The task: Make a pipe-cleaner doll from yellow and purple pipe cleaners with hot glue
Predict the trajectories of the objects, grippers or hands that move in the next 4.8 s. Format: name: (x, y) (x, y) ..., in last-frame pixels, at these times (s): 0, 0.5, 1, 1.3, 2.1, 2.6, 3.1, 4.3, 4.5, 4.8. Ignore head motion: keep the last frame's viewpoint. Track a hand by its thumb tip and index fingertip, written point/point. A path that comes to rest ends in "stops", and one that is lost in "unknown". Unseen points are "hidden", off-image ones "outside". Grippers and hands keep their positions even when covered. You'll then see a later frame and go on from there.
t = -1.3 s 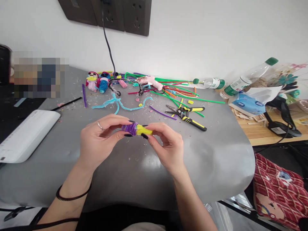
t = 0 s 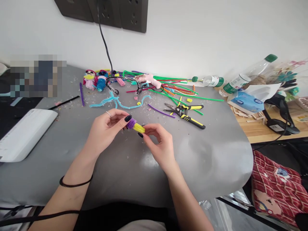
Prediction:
yellow and purple pipe-cleaner doll body: (135, 125) (138, 125) (139, 127) (139, 127) (135, 126) (129, 125) (130, 123) (128, 121) stops
short purple pipe cleaner: (161, 112) (161, 112) (161, 112) (161, 112) (161, 112) (158, 111) (161, 105) (141, 134) (140, 134) (139, 135)
left hand: (132, 118)/(129, 117) (136, 122)/(133, 119) (137, 121)/(133, 121) (136, 121)/(132, 122) (133, 125)/(129, 121) (124, 127)/(120, 121) (124, 125)/(121, 119) (124, 128)/(117, 119) (124, 127)/(117, 119) (124, 125)/(116, 119)
right hand: (143, 134)/(142, 130) (145, 132)/(146, 126) (146, 132)/(145, 127) (143, 133)/(146, 125) (149, 127)/(149, 123) (162, 111)/(158, 111) (167, 110)/(160, 104) (144, 135)/(141, 141) (141, 136)/(141, 143) (141, 136)/(140, 142)

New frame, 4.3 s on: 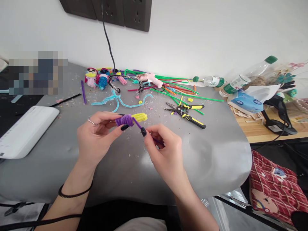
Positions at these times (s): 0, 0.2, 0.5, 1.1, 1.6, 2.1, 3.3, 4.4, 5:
short purple pipe cleaner: (144, 132) (143, 132) (142, 133) (142, 133) (145, 131) (150, 129) (150, 124) (150, 129) (149, 128)
left hand: (127, 126)/(121, 117) (127, 125)/(120, 117) (127, 123)/(119, 117) (126, 118)/(123, 118) (128, 116)/(127, 119) (129, 118)/(131, 120) (139, 121)/(131, 137) (130, 117)/(132, 125) (130, 117)/(133, 123)
right hand: (147, 133)/(145, 139) (144, 134)/(144, 141) (144, 134)/(142, 140) (145, 133)/(142, 138) (147, 130)/(144, 136) (149, 128)/(146, 133) (153, 122)/(149, 126) (154, 128)/(149, 133) (158, 126)/(150, 131)

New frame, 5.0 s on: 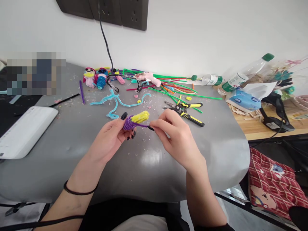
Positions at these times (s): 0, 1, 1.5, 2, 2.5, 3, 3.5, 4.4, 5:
short purple pipe cleaner: (148, 126) (162, 112) (160, 110) (157, 107) stops
left hand: (128, 116)/(132, 122) (130, 115)/(131, 126) (133, 117)/(133, 127) (133, 122)/(132, 118) (137, 126)/(134, 119) (136, 127)/(133, 118) (137, 125)/(132, 117) (135, 124)/(132, 116) (133, 121)/(134, 119)
right hand: (156, 124)/(148, 130) (166, 113)/(162, 115) (154, 114)/(149, 102) (149, 123)/(146, 119) (149, 124)/(145, 120) stops

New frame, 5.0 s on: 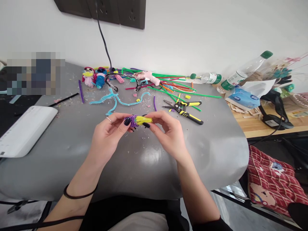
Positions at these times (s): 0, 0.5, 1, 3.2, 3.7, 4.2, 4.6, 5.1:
yellow and purple pipe-cleaner doll body: (138, 121) (145, 117) (161, 118) (157, 115) (177, 112) (164, 112) (161, 115) (161, 115)
left hand: (131, 119)/(132, 117) (111, 113)/(114, 106) (86, 120)/(68, 102) unknown
right hand: (148, 123)/(144, 120) (152, 119)/(153, 115) (168, 123)/(166, 121) (159, 120)/(162, 121) (178, 116)/(182, 118) (169, 120)/(171, 115) (163, 130)/(161, 121) (111, 163)/(104, 162)

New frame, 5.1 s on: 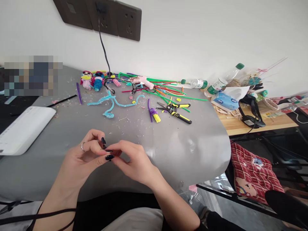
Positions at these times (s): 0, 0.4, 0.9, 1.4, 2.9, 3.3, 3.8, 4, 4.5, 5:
left hand: (110, 154)/(103, 159) (115, 142)/(108, 150) (120, 144)/(109, 159) (123, 143)/(128, 144) (129, 140)/(135, 144) (129, 139)/(133, 145) (133, 139)/(139, 143) stops
right hand: (110, 156)/(104, 155) (124, 143)/(120, 144) (124, 147)/(118, 149) (131, 137)/(134, 142) (138, 141)/(137, 141) (137, 141)/(137, 143) (140, 135)/(140, 140) (140, 136)/(140, 142) (140, 134)/(139, 139) (139, 135)/(139, 139)

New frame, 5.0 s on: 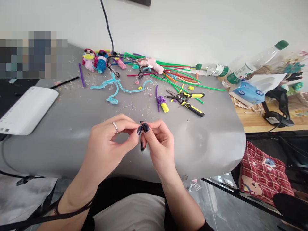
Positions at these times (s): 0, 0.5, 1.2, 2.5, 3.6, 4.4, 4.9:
left hand: (138, 128)/(143, 134) (140, 128)/(146, 132) (137, 127)/(143, 132) (136, 131)/(145, 132) (133, 140)/(138, 141) (140, 138)/(143, 137) (143, 133)/(145, 134)
right hand: (145, 126)/(144, 130) (147, 124)/(146, 128) (146, 125)/(143, 128) (146, 128)/(142, 124) (140, 135)/(139, 131) (144, 133)/(143, 131) (148, 130)/(147, 129)

